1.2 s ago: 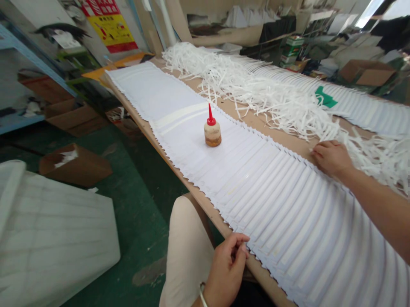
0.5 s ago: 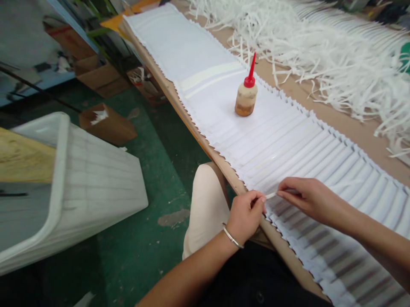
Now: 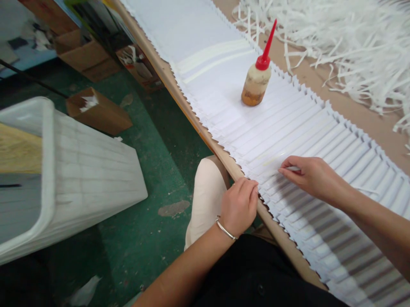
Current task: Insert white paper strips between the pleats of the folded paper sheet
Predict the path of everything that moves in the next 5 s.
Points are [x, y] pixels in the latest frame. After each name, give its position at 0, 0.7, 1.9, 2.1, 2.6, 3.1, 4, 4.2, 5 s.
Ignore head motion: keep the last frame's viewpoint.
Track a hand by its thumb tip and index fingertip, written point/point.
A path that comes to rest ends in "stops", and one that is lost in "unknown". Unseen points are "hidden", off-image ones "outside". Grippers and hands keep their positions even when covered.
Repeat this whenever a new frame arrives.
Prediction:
white paper strip: [295, 171] [297, 162] [300, 148] [300, 145] [299, 145] [292, 150] hidden hidden hidden
white paper strip: hidden hidden hidden hidden hidden outside [328, 192] [301, 192] [283, 165]
left hand: [255, 189]/[260, 188] [259, 189]/[265, 177] [254, 188]/[264, 177] [254, 187]/[264, 176] [254, 187]/[264, 176] [253, 188]/[258, 181] [295, 195]/[286, 207] [292, 191]/[284, 205] [255, 183]/[257, 189]
right hand: [279, 171]/[283, 174] [284, 165]/[288, 168] [331, 127]/[334, 131] [336, 123]/[338, 128] [331, 123]/[332, 127] outside/[403, 149] [299, 200]/[281, 193] [291, 200]/[275, 197] [271, 168]/[274, 172]

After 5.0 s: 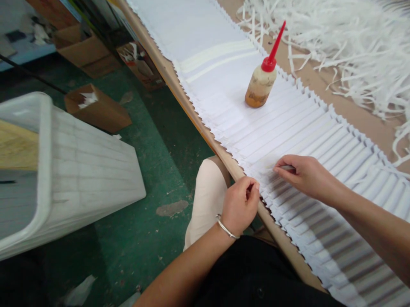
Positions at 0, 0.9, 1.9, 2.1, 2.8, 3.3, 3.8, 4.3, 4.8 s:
white paper strip: [288, 169] [296, 157] [298, 142] [299, 141] [299, 139] [289, 146] hidden hidden hidden
white paper strip: hidden hidden hidden hidden hidden [375, 168] [305, 191] [285, 179] [279, 159]
left hand: [258, 185]/[260, 191] [255, 185]/[262, 173] [252, 185]/[262, 171] [253, 183]/[262, 171] [252, 183]/[262, 170] [253, 187]/[257, 179] [290, 194]/[285, 209] [265, 187]/[268, 201] [251, 183]/[257, 182]
right hand: [274, 170]/[277, 174] [284, 162]/[287, 164] [321, 131]/[327, 135] [337, 124]/[337, 128] [339, 120]/[340, 122] [369, 167]/[362, 166] [291, 205]/[282, 208] [273, 180]/[279, 187] [267, 162]/[271, 167]

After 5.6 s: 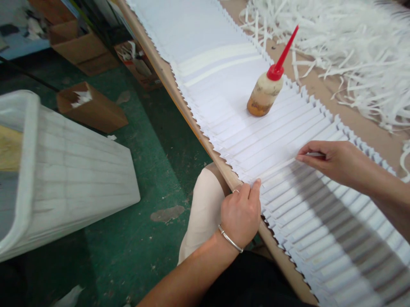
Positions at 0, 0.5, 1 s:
right hand: [293, 158]/[299, 162] [300, 152]/[304, 156] [332, 131]/[337, 135]

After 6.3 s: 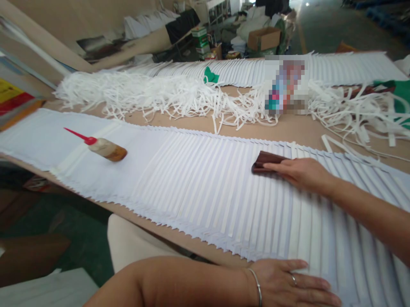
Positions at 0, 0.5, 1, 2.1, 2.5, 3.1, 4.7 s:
dark brown folded smoothing pad: hidden [245, 220] [240, 138] [185, 189] [203, 134] [170, 147] hidden
left hand: outside [246, 286]/[257, 256] [238, 286]/[249, 254] [186, 244]/[188, 220] [187, 246]/[188, 221] [155, 217]/[149, 199] [150, 213]/[126, 201]

